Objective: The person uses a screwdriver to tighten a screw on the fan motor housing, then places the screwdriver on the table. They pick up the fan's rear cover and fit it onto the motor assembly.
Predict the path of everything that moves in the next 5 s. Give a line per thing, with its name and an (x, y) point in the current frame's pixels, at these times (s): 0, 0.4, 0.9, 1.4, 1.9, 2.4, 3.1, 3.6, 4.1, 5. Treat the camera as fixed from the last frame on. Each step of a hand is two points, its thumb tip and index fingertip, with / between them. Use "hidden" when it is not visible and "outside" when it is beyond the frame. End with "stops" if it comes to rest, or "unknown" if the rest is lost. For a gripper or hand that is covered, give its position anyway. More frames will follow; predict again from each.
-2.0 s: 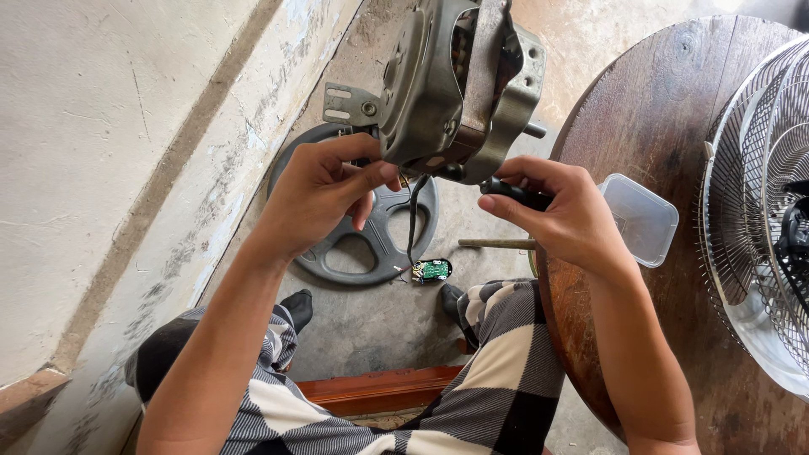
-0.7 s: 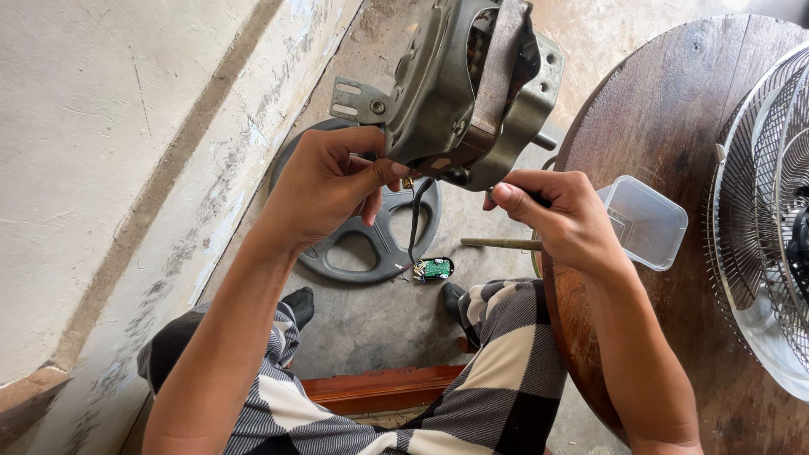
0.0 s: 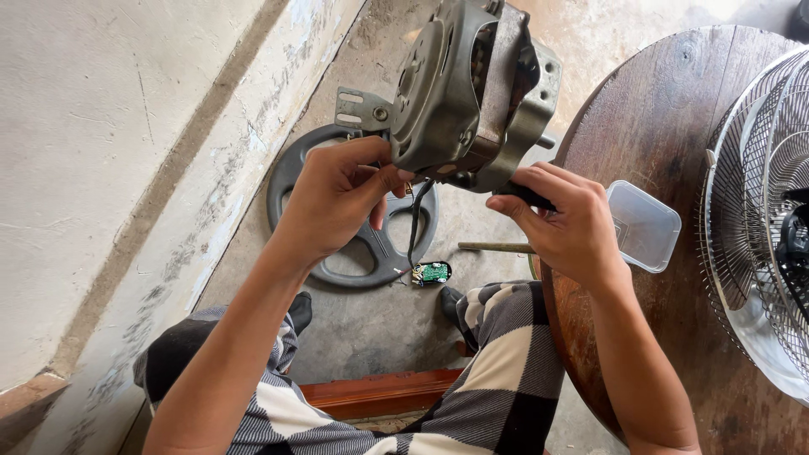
black-handled screwdriver: (518, 192) (514, 191) (518, 196) (512, 196) (509, 188) (512, 188) (512, 189) (512, 199) (497, 212) (510, 199)
left hand: (408, 173)/(405, 187) (407, 173)/(413, 182) (408, 172)/(413, 184) (404, 172)/(410, 183) (405, 168)/(412, 183) (400, 166)/(408, 175) (396, 167)/(392, 186) (392, 171)/(397, 179) (394, 169)/(400, 178) (399, 165)/(403, 187)
right hand: (489, 202)/(504, 189) (487, 196)/(508, 189) (493, 194)/(490, 191) (494, 187)/(492, 209) (499, 171)/(496, 205) (488, 203)/(508, 191) (483, 202)/(509, 192) (486, 204)/(486, 214) (497, 195)/(497, 227) (489, 210)/(498, 212)

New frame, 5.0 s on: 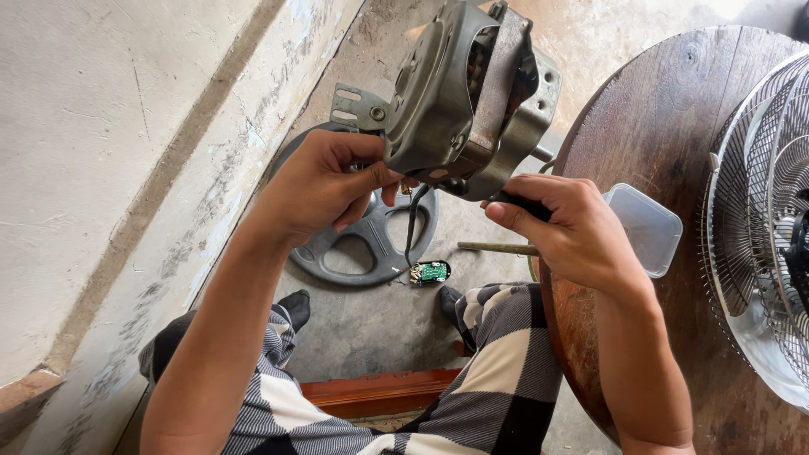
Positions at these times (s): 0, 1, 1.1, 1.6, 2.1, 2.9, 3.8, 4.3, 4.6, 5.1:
black-handled screwdriver: (512, 201) (503, 213) (504, 217) (501, 207) (502, 209) (506, 209) (519, 199) (518, 198) (524, 192) (566, 180)
left hand: (400, 164)/(404, 187) (403, 169)/(412, 184) (403, 169)/(415, 184) (400, 167)/(411, 183) (402, 169)/(412, 184) (404, 166)/(418, 183) (400, 177)/(412, 191) (400, 172)/(416, 186) (407, 182)/(412, 192) (422, 187)/(394, 161)
right hand: (490, 212)/(499, 214) (499, 194)/(489, 231) (493, 198)/(481, 224) (481, 212)/(484, 203) (481, 208)/(472, 223) (483, 227)/(501, 208) (494, 209)/(506, 211) (497, 203)/(489, 210) (500, 203)/(504, 204) (540, 199)/(544, 182)

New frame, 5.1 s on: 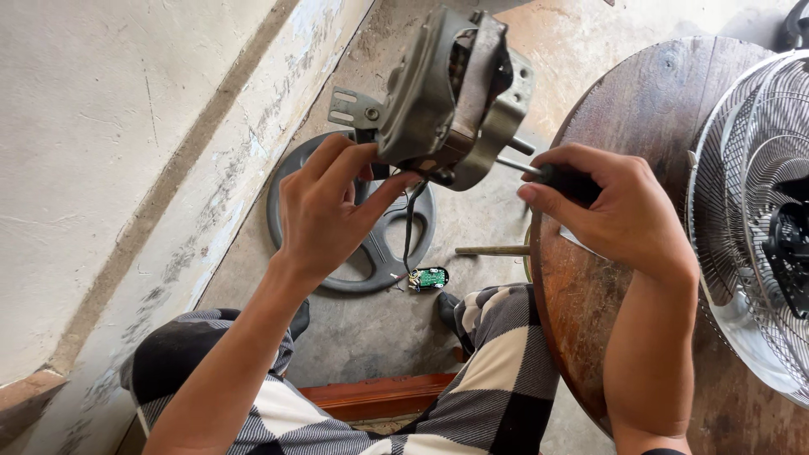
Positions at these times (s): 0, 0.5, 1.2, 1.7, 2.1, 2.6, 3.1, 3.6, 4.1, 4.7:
black-handled screwdriver: (550, 176) (584, 158) (500, 183) (504, 192) (486, 133) (481, 123) (482, 116) (492, 118) (496, 186) (586, 350)
metal fan motor assembly: (455, 99) (440, 111) (396, 146) (397, 146) (395, 140) (393, 140) (393, 139) (393, 140) (382, 142) (374, 154)
left hand: (414, 182)/(388, 157) (393, 177)/(367, 145) (288, 221)/(332, 148) (308, 135)/(338, 107) (292, 117)/(334, 102) (298, 116)/(325, 105) (296, 126)/(339, 104) (287, 123)/(343, 108) (327, 221)/(306, 163) (517, 373)/(520, 352)
right hand: (526, 193)/(530, 178) (541, 164)/(542, 174) (468, 195)/(477, 170) (523, 180)/(488, 175) (517, 152)/(456, 102) (515, 138)/(455, 114) (502, 130)/(452, 119) (508, 136)/(458, 125) (490, 177)/(477, 150) (576, 355)/(591, 328)

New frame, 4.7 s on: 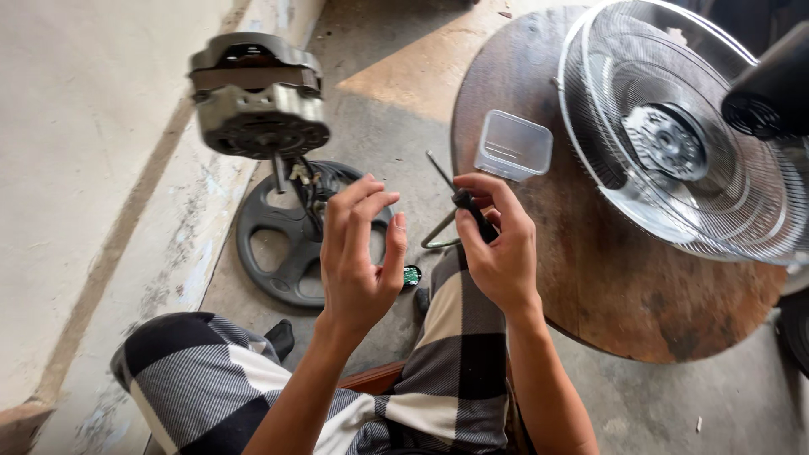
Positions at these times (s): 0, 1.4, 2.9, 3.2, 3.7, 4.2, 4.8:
black-handled screwdriver: (464, 200) (483, 271) (484, 273) (475, 280) (488, 282) (424, 290) (424, 290)
left hand: (398, 218)/(391, 197) (520, 258)/(526, 231) (543, 242)/(549, 220) (546, 255)/(552, 227) (608, 245)/(616, 219) (753, 187)/(762, 161) (752, 117)/(727, 82)
right hand: (460, 208)/(458, 179) (544, 265)/(555, 240) (576, 265)/(589, 244) (577, 272)/(586, 252) (649, 276)/(665, 261) (779, 222)/(797, 213) (761, 165)/(799, 149)

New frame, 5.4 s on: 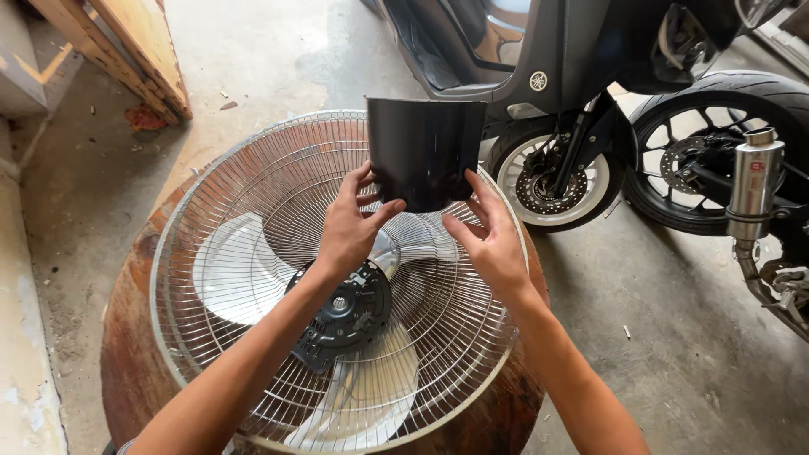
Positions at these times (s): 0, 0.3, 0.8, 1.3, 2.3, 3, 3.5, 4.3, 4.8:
black plastic rear motor cover: (423, 153) (381, 181) (68, 414) outside outside outside outside outside outside
left hand: (405, 205)/(371, 160) (348, 274)/(299, 197) outside unknown
right hand: (445, 218)/(473, 173) (415, 268)/(454, 209) outside outside outside outside outside outside outside

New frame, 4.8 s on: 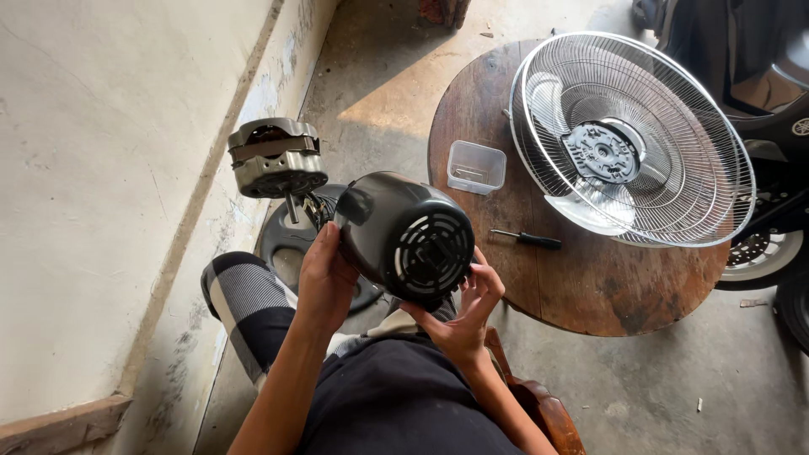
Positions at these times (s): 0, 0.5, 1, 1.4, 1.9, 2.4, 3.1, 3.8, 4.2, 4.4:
black plastic rear motor cover: (404, 238) (408, 186) (413, 161) (407, 132) (393, 90) (314, 69) (259, 47) (272, 112) (278, 120) (276, 120)
left hand: (326, 224)/(356, 219) (348, 206)/(366, 187) (403, 184)/(400, 152) (399, 158)/(404, 131) (261, 121)/(279, 122) (206, 104)/(234, 91) (193, 114)/(218, 93) (256, 182)/(228, 142) (289, 198)/(239, 154) (287, 195)/(237, 154)
right hand: (402, 305)/(471, 265) (429, 249)/(486, 209) (399, 233)/(479, 151) (396, 206)/(476, 112) (391, 159)/(460, 77) (343, 144)/(375, 39) (326, 118)/(327, 50) (344, 167)/(332, 108) (340, 170)/(340, 121) (337, 181)/(344, 125)

